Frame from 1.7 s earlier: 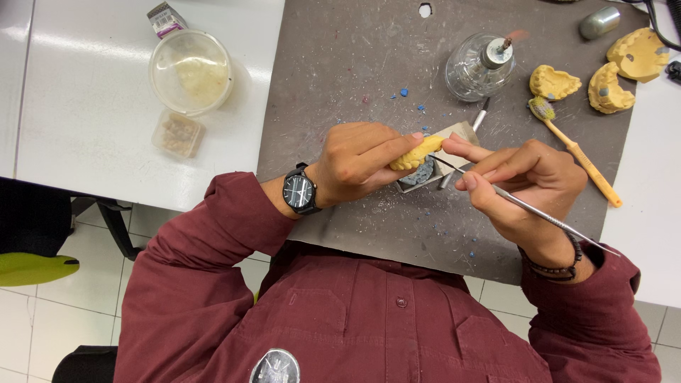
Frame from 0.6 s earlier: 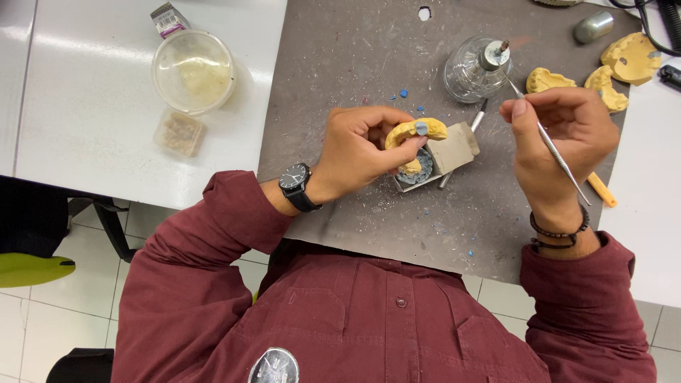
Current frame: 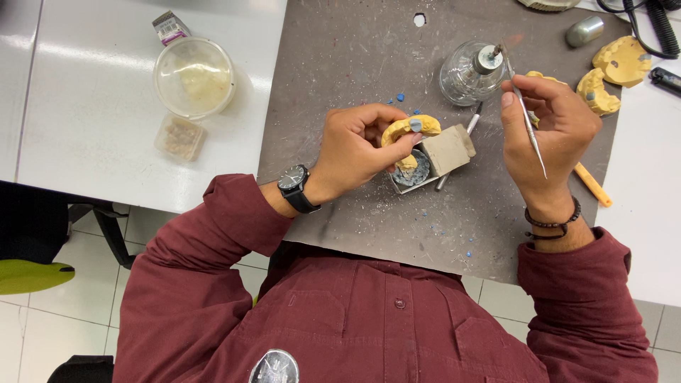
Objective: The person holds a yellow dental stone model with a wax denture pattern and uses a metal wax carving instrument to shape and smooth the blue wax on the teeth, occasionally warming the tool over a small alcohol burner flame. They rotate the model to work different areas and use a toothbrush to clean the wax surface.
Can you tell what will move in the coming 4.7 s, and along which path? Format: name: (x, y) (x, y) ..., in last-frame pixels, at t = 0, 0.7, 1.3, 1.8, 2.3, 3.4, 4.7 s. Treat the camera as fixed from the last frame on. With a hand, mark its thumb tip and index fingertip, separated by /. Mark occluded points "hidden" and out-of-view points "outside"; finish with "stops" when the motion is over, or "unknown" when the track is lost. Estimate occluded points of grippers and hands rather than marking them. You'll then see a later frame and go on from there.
yellow horseshoe dental model with blue wax tooth: (408, 131) (404, 144) (413, 149) stops
double-ended metal wax carver: (527, 118) (527, 170) (510, 202) (507, 210) (498, 214) stops
left hand: (415, 137)/(414, 124) (409, 154)/(402, 129) (411, 163)/(411, 133) (414, 166)/(411, 136) (415, 167)/(410, 138) (415, 168)/(409, 139) (407, 167)/(415, 138)
right hand: (511, 96)/(519, 83) (505, 143)/(517, 139) (469, 178)/(484, 170) (467, 178)/(485, 179) (459, 178)/(474, 182) stops

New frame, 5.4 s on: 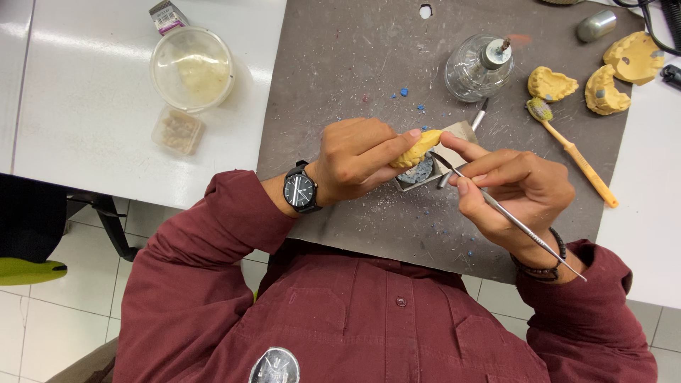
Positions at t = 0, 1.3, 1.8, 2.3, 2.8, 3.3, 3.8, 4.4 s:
yellow horseshoe dental model with blue wax tooth: (417, 149) (420, 112) (427, 138) (411, 105) (384, 79) (364, 71) (370, 74) (367, 77)
double-ended metal wax carver: (508, 215) (512, 205) (529, 229) (532, 215) (526, 143) (531, 152) stops
silver craft scalpel: (465, 144) (465, 144) (465, 144) (465, 144) (465, 144) (465, 144) (474, 149) (521, 130)
left hand: (410, 163)/(419, 133) (409, 119)/(425, 86) (412, 140)/(437, 117) (407, 120)/(422, 81) (390, 84)/(397, 59) (385, 86)/(379, 57) (400, 95)/(387, 63) (401, 93)/(382, 64)
right hand: (461, 173)/(476, 180) (460, 142)/(482, 136) (463, 168)/(482, 171) (471, 141)/(495, 141) (521, 122)/(518, 115) (480, 132)/(469, 116) (470, 140)/(477, 131) (523, 108)/(519, 110)

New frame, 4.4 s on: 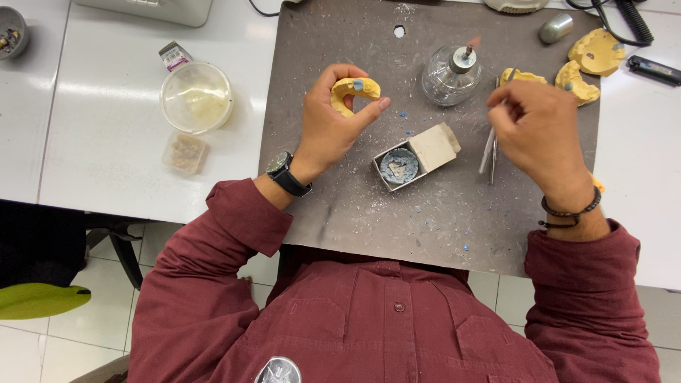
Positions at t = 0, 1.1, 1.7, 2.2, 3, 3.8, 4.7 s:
yellow horseshoe dental model with blue wax tooth: (352, 90) (361, 102) (396, 130) (343, 72) (338, 66) (406, 134) (406, 146)
silver craft scalpel: (496, 123) (467, 104) stops
small blue-gray wax tooth crown: (518, 97) (518, 97) (518, 97) (518, 97) (409, 142) (450, 130) (430, 141)
left hand: (385, 103)/(365, 78) (391, 118)/(375, 92) (409, 146)/(411, 118) (359, 78)/(352, 54) (354, 75)/(345, 45) (414, 173)/(423, 119) (414, 184)/(430, 127)
right hand: (502, 107)/(498, 109) (486, 94)/(489, 87) (438, 137)/(444, 115) (442, 130)/(451, 120) (419, 153)/(406, 138) (454, 135)/(458, 117) (426, 152)/(436, 134)

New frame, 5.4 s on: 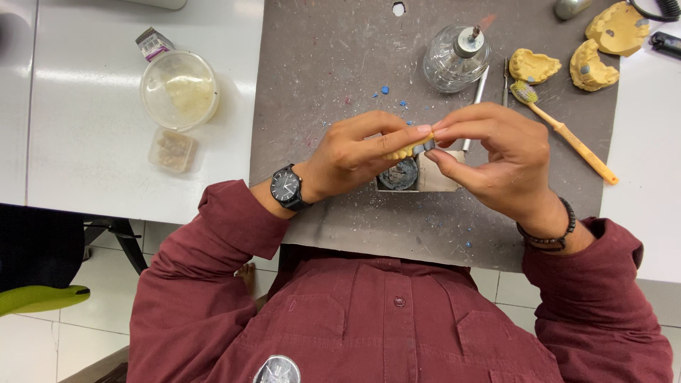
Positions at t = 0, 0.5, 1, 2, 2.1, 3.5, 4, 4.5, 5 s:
yellow horseshoe dental model with blue wax tooth: (411, 147) (410, 155) (402, 126) (427, 127) (429, 129) (422, 134) (422, 134) (431, 128) (425, 136)
small blue-gray wax tooth crown: (429, 146) (429, 154) (423, 120) (426, 120) (428, 123) (420, 129) (422, 129) (421, 144) (423, 131)
left hand: (408, 154)/(428, 130) (406, 156)/(427, 144) (410, 162)/(416, 101) (404, 139)/(410, 105) (406, 141)/(412, 107) (404, 145)/(410, 102) (405, 145)/(410, 101) (403, 149)/(416, 119) (408, 152)/(416, 116)
right hand: (431, 154)/(439, 132) (433, 160)/(448, 127) (431, 152)/(451, 107) (438, 146)/(431, 120) (432, 145)/(431, 122) (434, 147)/(430, 127) (430, 147)/(429, 127) (438, 136)/(433, 129) (430, 149)/(429, 122)

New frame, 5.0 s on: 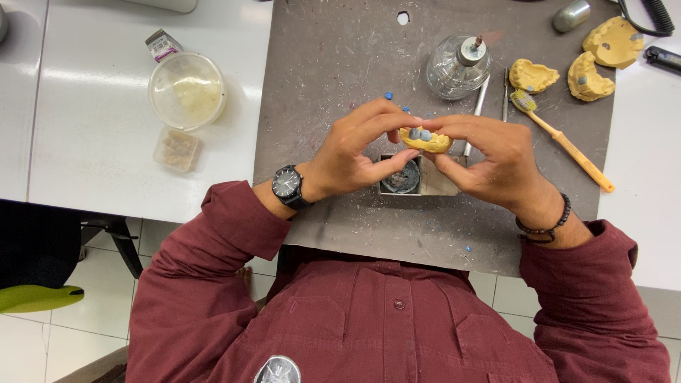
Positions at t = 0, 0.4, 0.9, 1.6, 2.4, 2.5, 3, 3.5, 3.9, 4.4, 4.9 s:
yellow horseshoe dental model with blue wax tooth: (427, 140) (427, 140) (426, 139) (426, 139) (434, 130) (436, 133) (434, 139) (425, 148) (397, 137) (410, 133) (409, 133)
small blue-gray wax tooth crown: (426, 135) (426, 136) (424, 137) (426, 137) (428, 143) (427, 150) (430, 156) (424, 164) (414, 155) (429, 130) (428, 131)
left hand: (410, 157)/(419, 121) (411, 156)/(419, 124) (412, 157)/(418, 130) (412, 158)/(419, 118) (407, 153)/(419, 119) (407, 154)/(417, 135) (413, 169)/(425, 118) (409, 179)/(431, 116) (414, 167)/(398, 115) (409, 146)/(406, 123) (402, 138)/(409, 119)
right hand: (432, 153)/(431, 127) (432, 152)/(432, 127) (436, 150)/(435, 127) (435, 152)/(434, 128) (437, 141)/(440, 127) (439, 139)/(439, 131) (439, 140)/(441, 133) (434, 139)/(440, 115) (418, 176)/(418, 115) (431, 145)/(442, 100) (432, 145)/(442, 108)

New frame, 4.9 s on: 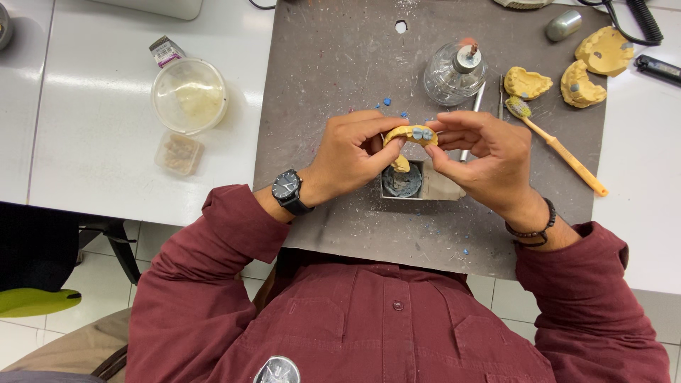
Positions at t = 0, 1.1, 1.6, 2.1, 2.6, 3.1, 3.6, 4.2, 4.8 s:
yellow horseshoe dental model with blue wax tooth: (408, 137) (410, 137) (409, 137) (412, 140) (412, 141) (413, 150) stops
small blue-gray wax tooth crown: (427, 135) (429, 135) (428, 136) (430, 139) (430, 141) (434, 150) stops
left hand: (401, 142)/(408, 123) (402, 141)/(410, 124) (402, 141)/(409, 122) (403, 145)/(410, 127) (403, 146)/(411, 129) (405, 153)/(416, 139) (405, 152)/(413, 139) stops
right hand: (430, 149)/(440, 113) (431, 148)/(439, 114) (429, 149)/(437, 119) (431, 152)/(432, 127) (431, 156)/(432, 115) (422, 169)/(413, 133) (423, 166)/(419, 120) (425, 166)/(422, 122) (425, 165)/(428, 124)

